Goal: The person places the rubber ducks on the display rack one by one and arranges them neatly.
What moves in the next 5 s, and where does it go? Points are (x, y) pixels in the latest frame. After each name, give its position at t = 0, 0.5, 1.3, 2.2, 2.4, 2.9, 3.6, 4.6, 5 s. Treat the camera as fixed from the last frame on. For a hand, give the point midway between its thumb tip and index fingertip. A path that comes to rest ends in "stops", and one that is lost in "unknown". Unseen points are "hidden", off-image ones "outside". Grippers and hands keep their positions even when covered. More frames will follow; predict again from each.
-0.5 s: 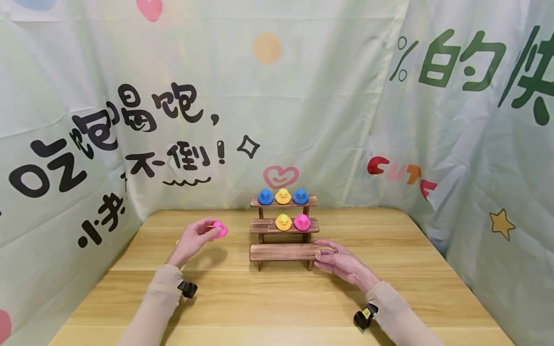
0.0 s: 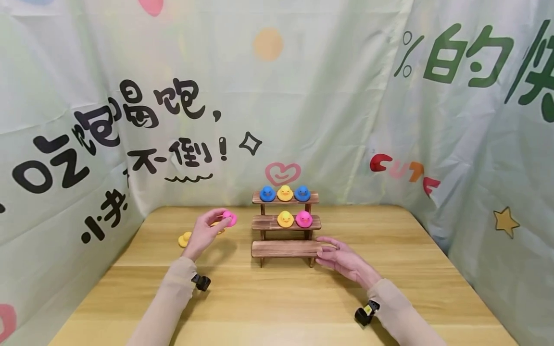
pink rubber duck: (229, 219) (243, 220) (253, 218) (265, 219) stops
left hand: (234, 217) (247, 219) (258, 218) (271, 220) (273, 220) (275, 220) (275, 218) (274, 218) (270, 214)

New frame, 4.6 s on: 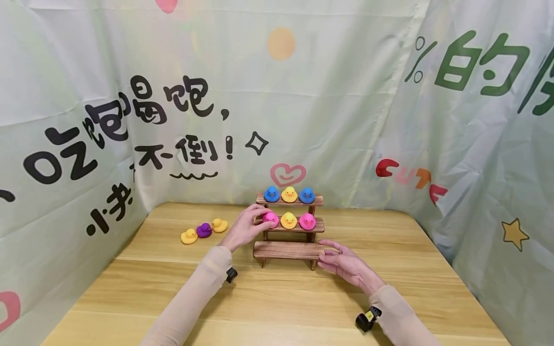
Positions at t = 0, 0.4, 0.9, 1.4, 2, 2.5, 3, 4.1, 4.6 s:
yellow rubber duck: (220, 225) (220, 225) (220, 225) (220, 225) (220, 225) (220, 225) (220, 225) (224, 222) (229, 217)
left hand: (278, 219) (274, 215) (259, 210) (242, 211) (234, 215) (227, 217) (224, 218) (227, 220) (233, 216)

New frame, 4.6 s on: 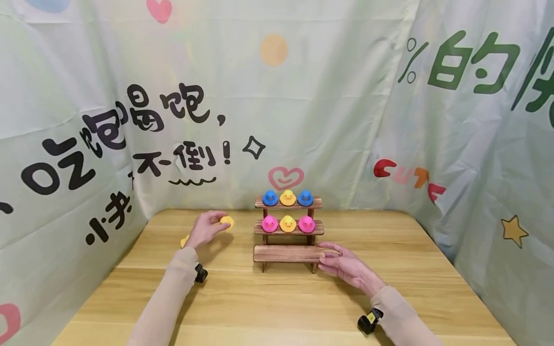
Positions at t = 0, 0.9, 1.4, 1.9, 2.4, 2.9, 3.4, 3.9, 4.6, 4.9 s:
yellow rubber duck: (227, 222) (233, 225) (236, 225) (243, 233) (251, 242) (261, 249) (269, 251) (275, 252) (288, 253) (293, 252)
left hand: (232, 221) (242, 225) (245, 225) (250, 232) (258, 243) (269, 249) (277, 251) (283, 252) (296, 251) (303, 252)

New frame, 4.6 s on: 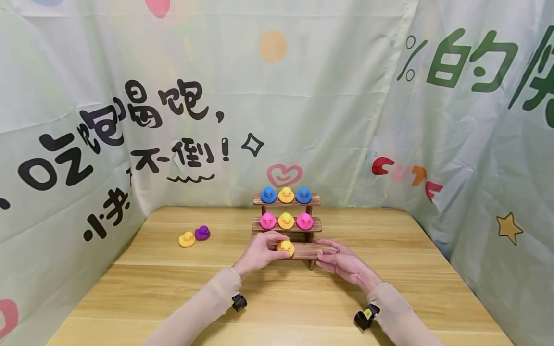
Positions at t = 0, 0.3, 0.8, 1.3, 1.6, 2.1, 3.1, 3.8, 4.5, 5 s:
yellow rubber duck: (286, 249) (291, 248) (299, 248) (304, 247) stops
left hand: (295, 248) (301, 249) (308, 248) (313, 247) (314, 248) (314, 248) (314, 249) (305, 248) (287, 246) (267, 242)

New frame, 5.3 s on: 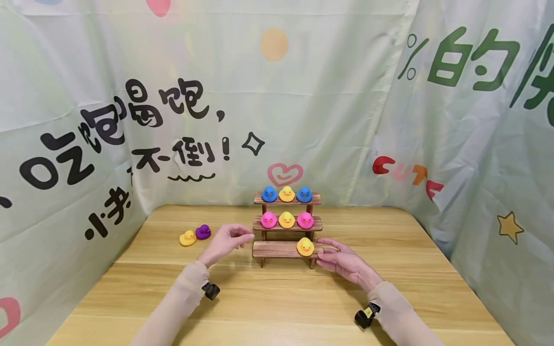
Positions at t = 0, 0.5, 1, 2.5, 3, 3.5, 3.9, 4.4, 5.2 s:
purple rubber duck: (203, 232) (203, 232) (203, 232) (204, 231) (205, 226) (208, 219) (211, 218) (223, 223) (239, 234)
left hand: (257, 237) (239, 225) (225, 220) (211, 229) (211, 223) (214, 217) (218, 217) (231, 222) (246, 233)

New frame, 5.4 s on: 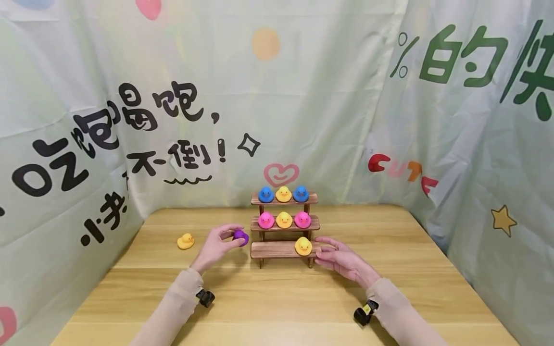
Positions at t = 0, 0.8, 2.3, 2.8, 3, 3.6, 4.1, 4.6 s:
purple rubber duck: (241, 237) (253, 240) (279, 247) (283, 247) stops
left hand: (248, 236) (259, 238) (287, 246) (291, 246) stops

